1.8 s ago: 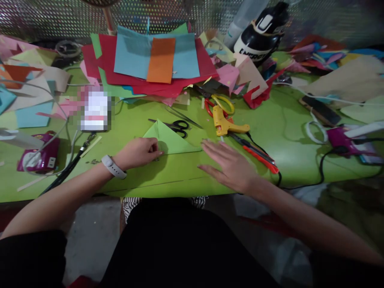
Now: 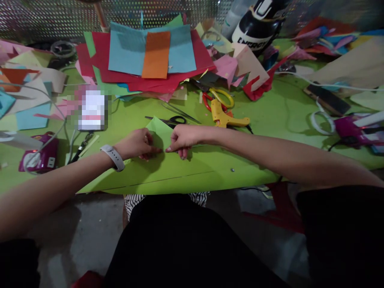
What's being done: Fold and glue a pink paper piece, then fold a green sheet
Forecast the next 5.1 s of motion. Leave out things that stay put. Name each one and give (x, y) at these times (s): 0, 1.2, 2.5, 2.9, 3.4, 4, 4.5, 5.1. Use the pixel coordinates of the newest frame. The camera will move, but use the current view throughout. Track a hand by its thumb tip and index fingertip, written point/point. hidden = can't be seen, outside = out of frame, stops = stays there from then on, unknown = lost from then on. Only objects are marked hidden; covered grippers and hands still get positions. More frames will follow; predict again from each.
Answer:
green folded paper sheet: (160, 136) (156, 139) (146, 135) (146, 138) (147, 130) (146, 126) (144, 122) (143, 121)
black scissors: (172, 121) (172, 121) (172, 126) (181, 127) (172, 142) (172, 143) (174, 141) (174, 139)
right hand: (164, 155)/(176, 152) (201, 146)/(215, 145) (178, 131)/(178, 127) (188, 134)/(189, 131) (175, 159)/(184, 150) (171, 158)/(183, 153) (173, 152)/(185, 150) (173, 147)/(184, 149)

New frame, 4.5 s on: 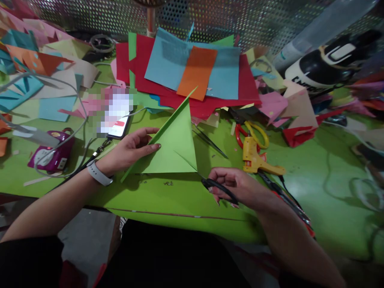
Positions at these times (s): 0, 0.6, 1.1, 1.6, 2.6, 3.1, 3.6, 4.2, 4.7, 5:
green folded paper sheet: (174, 146) (173, 144) (172, 142) (176, 150) (176, 155) (177, 157) (176, 156) (177, 156) stops
black scissors: (208, 182) (208, 181) (231, 181) (212, 182) (206, 180) stops
left hand: (159, 148)/(161, 133) (159, 146)/(160, 131) (158, 144)/(159, 129) (162, 151)/(164, 134) (165, 155)/(167, 139) (167, 157)/(169, 141) (166, 157)/(168, 142) (165, 151)/(168, 142) (166, 154)/(162, 157) (167, 156)/(162, 160)
right hand: (201, 194)/(211, 189) (205, 190)/(210, 187) (231, 202)/(233, 190) (209, 194)/(216, 188) (202, 193)/(211, 187) (197, 193)/(207, 186) stops

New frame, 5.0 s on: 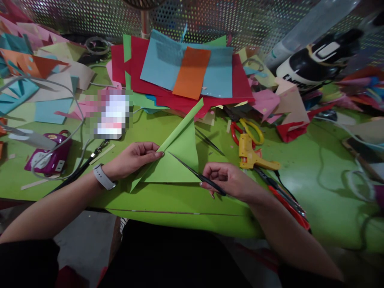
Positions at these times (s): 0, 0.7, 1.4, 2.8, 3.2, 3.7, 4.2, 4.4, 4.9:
green folded paper sheet: (176, 157) (176, 157) (175, 158) (178, 181) (180, 181) (180, 179) (178, 179) stops
black scissors: (200, 176) (199, 177) (200, 178) (214, 148) stops
left hand: (165, 155)/(161, 159) (165, 156)/(163, 159) (167, 158)/(163, 159) (171, 168)/(179, 159) (170, 170)/(177, 165) (172, 168)/(177, 164) stops
right hand: (197, 191)/(207, 183) (196, 190)/(205, 184) (196, 190)/(206, 185) (201, 181)/(186, 179) (196, 189)/(189, 179) (190, 173)/(189, 169) (188, 175)/(186, 176) (189, 174)/(185, 170) (189, 175)/(186, 174)

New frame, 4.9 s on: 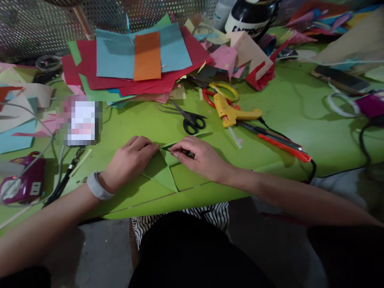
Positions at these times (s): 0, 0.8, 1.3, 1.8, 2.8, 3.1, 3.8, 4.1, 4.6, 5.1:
green folded paper sheet: (164, 163) (165, 163) (165, 163) (166, 163) (167, 161) (167, 160) (169, 160) (171, 158) (171, 157) (174, 158)
left hand: (154, 152)/(158, 147) (157, 153)/(159, 147) (152, 161)/(160, 153) (153, 166)/(160, 159) (159, 173)/(165, 165) (163, 175)/(167, 165) (166, 177)/(168, 164) (168, 180)/(171, 165) (167, 185)/(171, 165) (168, 186)/(172, 168)
right hand: (174, 154)/(170, 154) (174, 153)/(171, 151) (173, 152)/(170, 150) (172, 152)/(171, 148) (171, 151)/(171, 149) (171, 152)/(171, 149) (173, 188)/(169, 155) (174, 195)/(169, 154) (176, 196)/(169, 154) (199, 172)/(192, 151)

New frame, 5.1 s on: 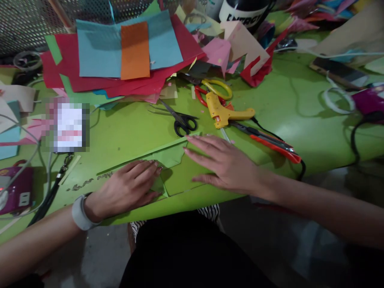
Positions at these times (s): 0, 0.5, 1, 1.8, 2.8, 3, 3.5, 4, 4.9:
green folded paper sheet: (164, 164) (163, 166) (163, 163) (164, 167) (156, 165) (159, 168) (161, 156) stops
black scissors: (181, 120) (181, 120) (181, 120) (181, 120) (176, 119) (177, 113) (179, 100) stops
left hand: (158, 192)/(162, 174) (157, 192)/(161, 175) (176, 170)/(157, 186) (168, 172)/(152, 192) (138, 180)/(143, 155) (132, 172)/(151, 158) (137, 157)/(152, 143) (136, 160)/(154, 147) (138, 154)/(147, 146)
right hand: (188, 178)/(182, 155) (167, 172)/(182, 173) (168, 172)/(183, 174) (173, 172)/(190, 171) (175, 130)/(178, 129) (178, 116)/(175, 111) (174, 180)/(167, 165) (171, 161)/(165, 161) (171, 139)/(164, 140)

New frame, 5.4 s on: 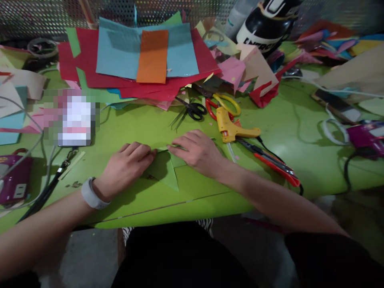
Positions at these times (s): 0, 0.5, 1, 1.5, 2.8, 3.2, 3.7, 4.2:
left hand: (149, 158)/(153, 155) (146, 161)/(151, 157) (132, 161)/(141, 158) (145, 165)/(156, 156) (148, 168)/(159, 160) (147, 167)/(161, 158) (147, 169)/(162, 161) (155, 179)/(162, 163)
right hand: (175, 148)/(168, 150) (189, 155)/(177, 152) (200, 154)/(184, 150) (200, 156)/(183, 150) (166, 163)/(166, 155) (166, 164)/(166, 156) (168, 173)/(166, 166) (167, 170)/(168, 160)

